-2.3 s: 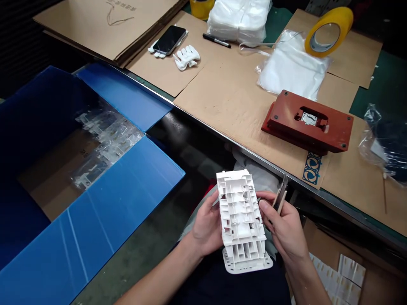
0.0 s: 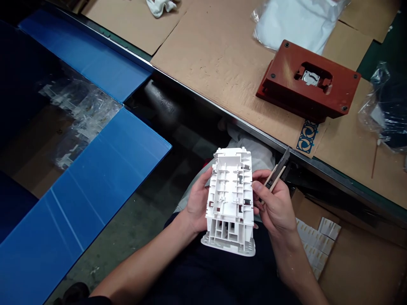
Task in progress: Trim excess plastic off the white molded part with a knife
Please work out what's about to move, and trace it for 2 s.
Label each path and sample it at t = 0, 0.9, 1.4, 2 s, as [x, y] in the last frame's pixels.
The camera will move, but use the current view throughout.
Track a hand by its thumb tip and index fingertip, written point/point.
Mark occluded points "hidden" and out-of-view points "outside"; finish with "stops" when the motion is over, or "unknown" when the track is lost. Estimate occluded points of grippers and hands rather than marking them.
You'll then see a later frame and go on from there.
white molded plastic part: [230, 201] [232, 203] [231, 193] [240, 195]
left hand: [215, 168]/[250, 177] [212, 169]/[249, 180] [224, 196]/[237, 170] [243, 238]/[248, 176]

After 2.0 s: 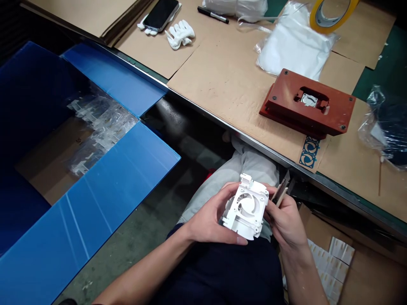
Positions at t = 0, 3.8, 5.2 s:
white molded plastic part: [246, 208] [191, 193] [224, 203]
utility knife: [281, 190] [251, 209] [258, 206]
left hand: [250, 251]/[254, 189] [192, 221]/[198, 169] [209, 173]/[238, 179]
right hand: [259, 198]/[255, 191] [264, 218]/[253, 207] [254, 221]/[230, 219]

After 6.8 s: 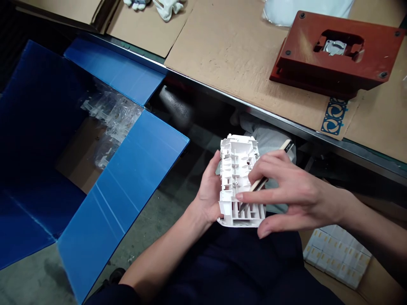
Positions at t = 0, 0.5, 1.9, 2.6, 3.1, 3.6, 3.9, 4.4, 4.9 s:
white molded plastic part: [240, 180] [210, 156] [183, 144] stops
utility knife: [267, 172] [274, 156] [254, 168] [255, 168] [255, 170] [255, 172] [252, 171] [247, 177] [273, 174]
left hand: [223, 152]/[253, 157] [205, 144]/[214, 145] [207, 150]/[169, 122] [208, 150]/[171, 123] [208, 151]/[172, 124] [207, 151]/[170, 124] [207, 152]/[169, 123] [204, 151]/[171, 125] [206, 149]/[177, 124]
right hand: [259, 226]/[240, 201] [269, 160]/[267, 152] [238, 174]/[243, 156] [238, 172]/[244, 155] [239, 174]/[243, 160] [240, 173]/[244, 161] [232, 182]/[243, 160] [232, 182]/[239, 168] [268, 171]/[262, 176]

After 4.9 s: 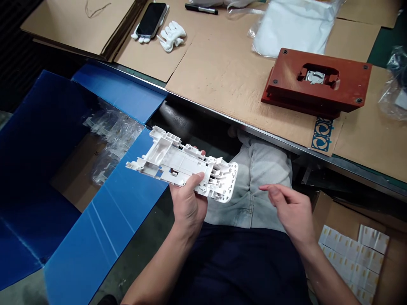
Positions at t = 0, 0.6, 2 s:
white molded plastic part: [183, 165] [244, 211] [258, 246]
utility knife: [270, 192] [312, 177] [296, 199]
left hand: [205, 170]/[178, 147] [219, 170]/[257, 184] [236, 186]/[280, 226]
right hand: [264, 190]/[259, 194] [306, 186]/[297, 165] [282, 207]/[278, 198]

